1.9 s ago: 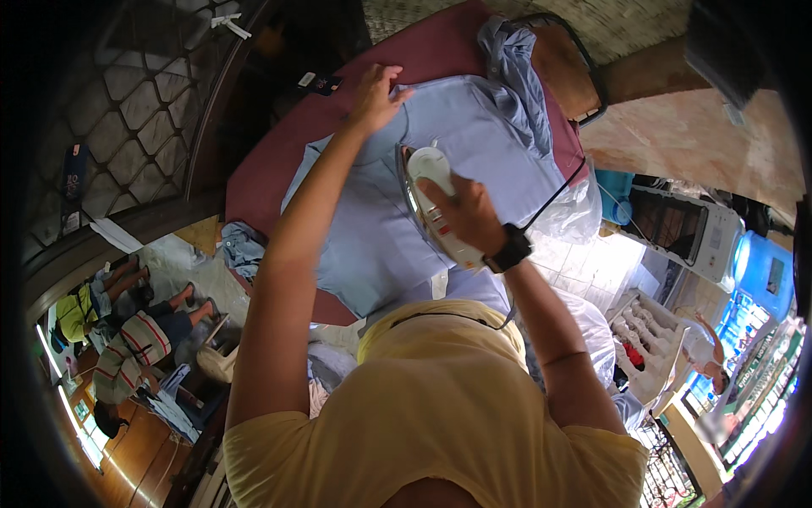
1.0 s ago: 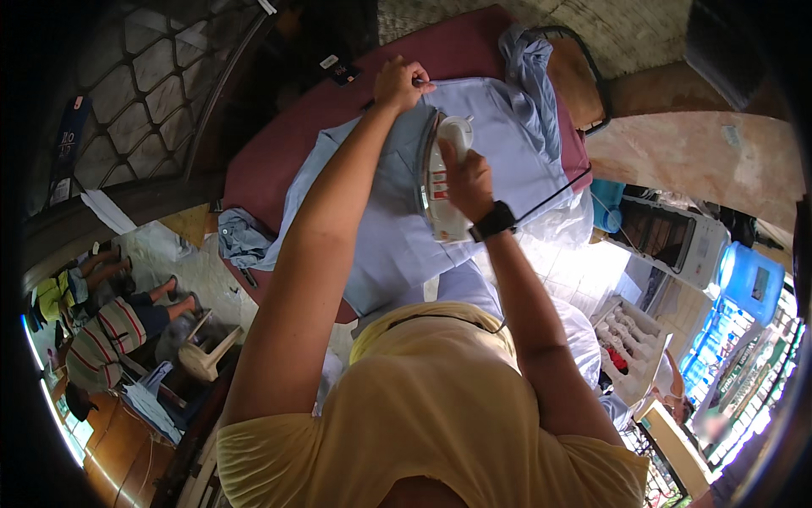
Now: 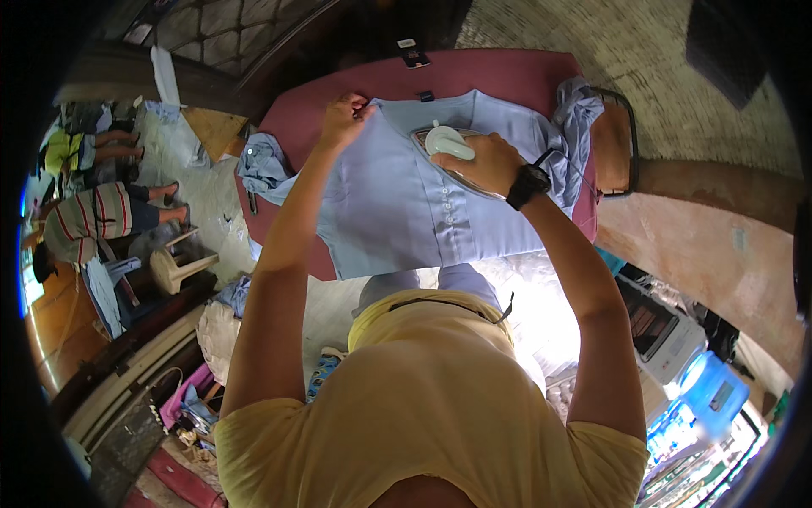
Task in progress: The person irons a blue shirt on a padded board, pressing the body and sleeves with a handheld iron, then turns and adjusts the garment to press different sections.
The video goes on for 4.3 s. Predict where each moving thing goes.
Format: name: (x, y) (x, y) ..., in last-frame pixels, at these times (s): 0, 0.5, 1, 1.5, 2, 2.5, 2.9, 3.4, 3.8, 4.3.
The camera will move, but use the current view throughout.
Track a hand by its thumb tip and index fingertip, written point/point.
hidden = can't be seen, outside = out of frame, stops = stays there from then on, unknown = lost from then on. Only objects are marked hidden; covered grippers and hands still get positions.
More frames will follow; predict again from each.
white electric iron: (457, 157) (449, 160) (437, 155) (501, 192) (513, 167) (532, 189) (522, 179) (555, 239) (450, 252) (341, 263)
light blue buttoned shirt: (425, 190) (421, 191) (425, 190) (435, 183) (446, 183) (451, 184) (467, 186) (435, 183) (419, 185) (404, 203)
left hand: (373, 107)/(363, 101) (380, 108)/(367, 106) (381, 108)/(369, 106) (420, 87)/(414, 76) (497, 90)/(495, 84) (525, 106)/(525, 102) (459, 113)/(461, 106) (344, 255)/(325, 254) (341, 251)/(334, 245) (298, 250)/(287, 240)
right hand: (442, 163)/(454, 150) (430, 163)/(440, 156) (416, 154)/(428, 149) (494, 200)/(504, 188) (504, 156)/(525, 157) (523, 181)/(544, 188) (516, 178)/(530, 186) (574, 232)/(570, 234) (440, 247)/(453, 234) (328, 281)/(345, 258)

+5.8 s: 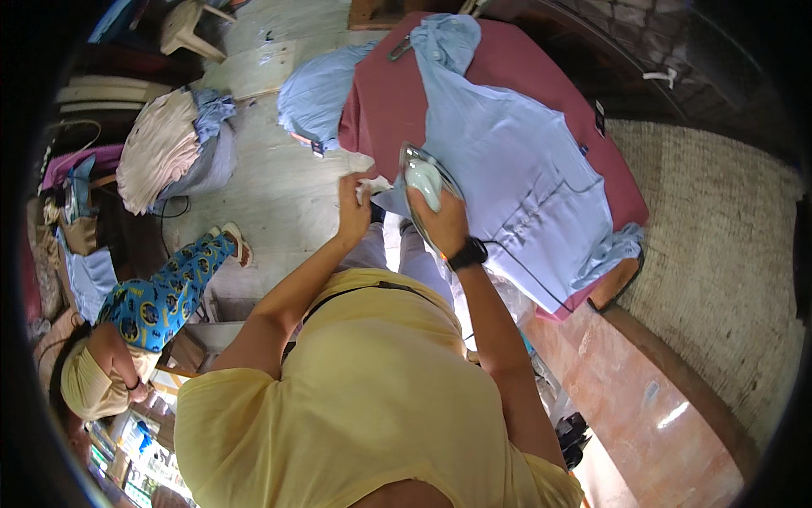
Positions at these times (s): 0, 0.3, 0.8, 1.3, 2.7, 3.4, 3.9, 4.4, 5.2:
white electric iron: (429, 193) (445, 202) (499, 179) (519, 151) (622, 293) (630, 296) stops
light blue buttoned shirt: (514, 180) (522, 187) (531, 189) (520, 191) (531, 200) (514, 192) (519, 200) (563, 226) (496, 141)
left hand: (371, 188)/(370, 180) (392, 155)/(401, 137) (506, 94)/(502, 83) (497, 87)/(490, 84) (485, 101)/(496, 83) (501, 100)/(509, 83) (525, 113)/(524, 104) (411, 55)/(404, 48) (456, 57)/(448, 27)
right hand: (414, 193)/(422, 192) (436, 197)/(445, 204) (501, 151)/(494, 168) (517, 121)/(510, 136) (634, 268)/(623, 278) (620, 235)/(635, 219) (641, 255)/(649, 258) (684, 283)/(686, 282) (618, 190)/(637, 185)

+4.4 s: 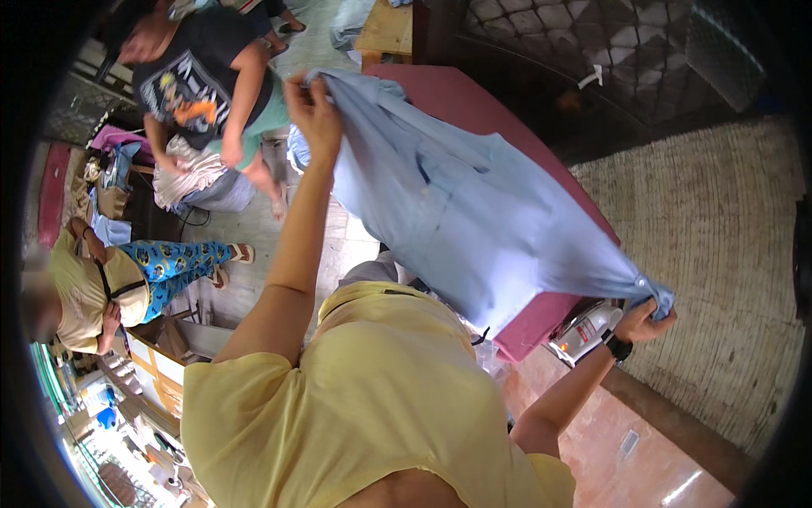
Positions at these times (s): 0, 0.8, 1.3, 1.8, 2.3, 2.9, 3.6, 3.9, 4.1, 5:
light blue buttoned shirt: (457, 210) (430, 163) (420, 152) (413, 149) (417, 156) (422, 149) (413, 154) (411, 154) (410, 154) (411, 148)
left hand: (316, 79)/(313, 76) (396, 95)/(386, 71) (414, 245)/(434, 225) (483, 175)/(493, 168) (508, 154)/(507, 150) (465, 215)/(478, 200) (441, 221)/(466, 208) (440, 227)/(468, 219) (435, 231)/(461, 225) (503, 177)/(510, 172)
right hand: (656, 296)/(665, 300) (580, 218)/(602, 210) (567, 240)/(573, 235) (543, 235)/(554, 221) (557, 207)/(570, 201) (536, 226)/(535, 217) (559, 211)/(556, 204) (562, 247)/(561, 240) (541, 271)/(544, 263) (530, 218)/(535, 209)

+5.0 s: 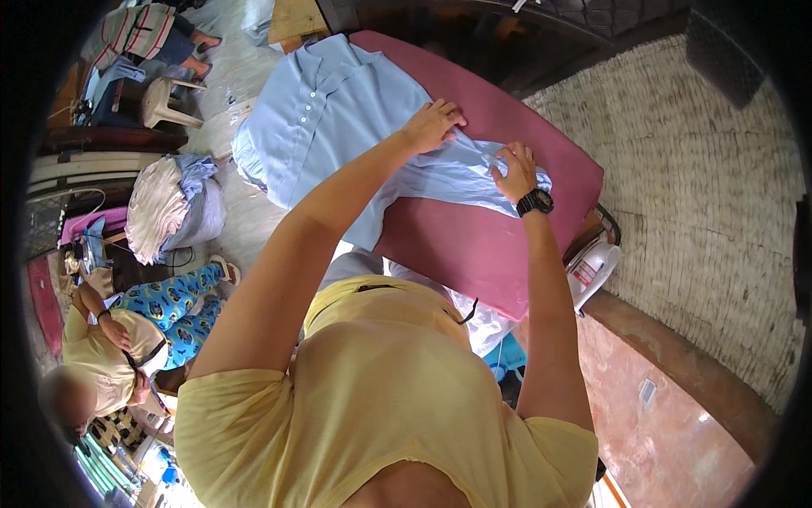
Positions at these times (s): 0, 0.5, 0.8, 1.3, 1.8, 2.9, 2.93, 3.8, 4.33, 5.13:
light blue buttoned shirt: (345, 130) (347, 132) (346, 129) (355, 142) (349, 131) (352, 140) (354, 140) (364, 147) (353, 129) (365, 129)
left hand: (453, 130)/(461, 124) (456, 117)/(454, 111) (456, 120)/(455, 111) (426, 111)/(420, 100) (455, 153)/(470, 133) (448, 117)/(451, 106) (448, 120)/(449, 109) (452, 111)/(459, 99) (447, 163)/(460, 141) (474, 187)/(490, 156)
right hand: (496, 167)/(500, 156) (508, 143)/(518, 133) (472, 159)/(477, 148) (473, 162)/(484, 147) (466, 157)/(476, 141) (514, 171)/(536, 169) (523, 177)/(543, 177) (446, 192)/(451, 194) (472, 155)/(479, 139) (596, 270)/(605, 281)

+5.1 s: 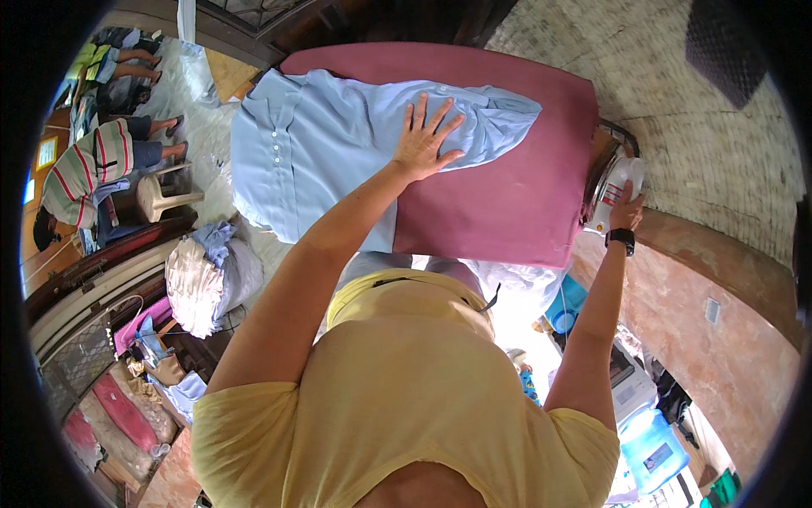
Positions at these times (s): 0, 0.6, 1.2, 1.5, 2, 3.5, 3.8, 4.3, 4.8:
white electric iron: (614, 194) (614, 194) (614, 194) (613, 192) (535, 174) (389, 134) (357, 112) (344, 98) (387, 158)
light blue buttoned shirt: (332, 147) (334, 153) (333, 152) (329, 154) (321, 157) (321, 164) (317, 164) stops
left hand: (462, 153)/(463, 116) (457, 152)/(464, 123) (467, 158)/(472, 129) (473, 165)/(479, 136) (418, 87)/(425, 78) (346, 89)/(338, 81) (333, 73)/(326, 69) (397, 211)/(388, 188) (385, 209)/(386, 187)
right hand: (623, 184)/(636, 192) (515, 121)/(524, 116) (496, 141)/(512, 123) (624, 171)/(628, 188) (539, 138)/(556, 146) (379, 134)/(408, 123) (349, 108)/(379, 99) (331, 82)/(367, 80) (374, 146)/(402, 138)

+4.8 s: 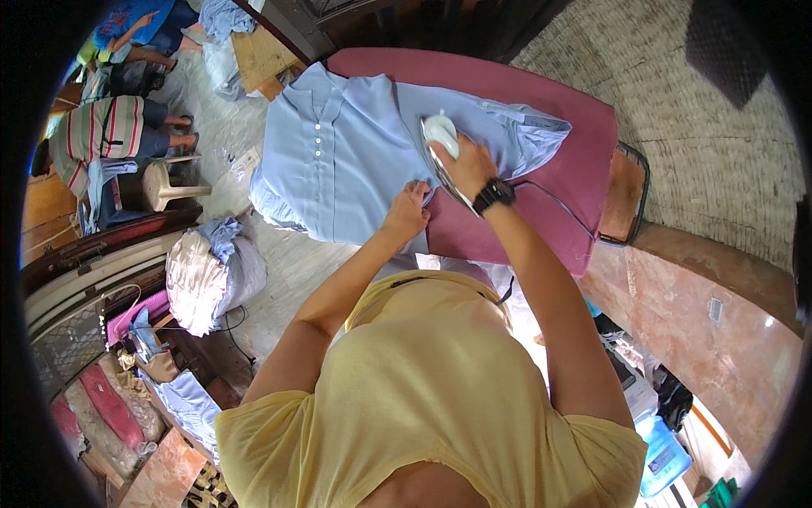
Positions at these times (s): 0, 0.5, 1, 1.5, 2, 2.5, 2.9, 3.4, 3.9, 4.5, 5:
white electric iron: (448, 156) (450, 159) (502, 177) (490, 148) (439, 97) (417, 92) (469, 158) (499, 160) (423, 85) (622, 234) (623, 204)
light blue buttoned shirt: (359, 155) (363, 151) (385, 159) (376, 159) (366, 161) (366, 162) (372, 162) (371, 163) (366, 159) (385, 160) (356, 160)
left hand: (424, 210)/(426, 189) (403, 178)/(404, 166) (473, 106)/(475, 92) (467, 90)/(464, 84) (388, 89)/(377, 82) (379, 70)/(377, 64) (421, 96)/(417, 84) (420, 94)/(415, 86) (378, 65)/(383, 58) (411, 97)/(413, 90) (384, 101)/(358, 102)
right hand: (431, 145)/(452, 142) (432, 150)/(456, 150) (496, 156)/(515, 173) (473, 142)/(494, 145) (423, 89)/(448, 94) (399, 90)/(425, 90) (458, 156)/(481, 158) (493, 141)/(512, 156) (401, 78)/(429, 82) (630, 207)/(628, 219) (636, 176)/(640, 193)

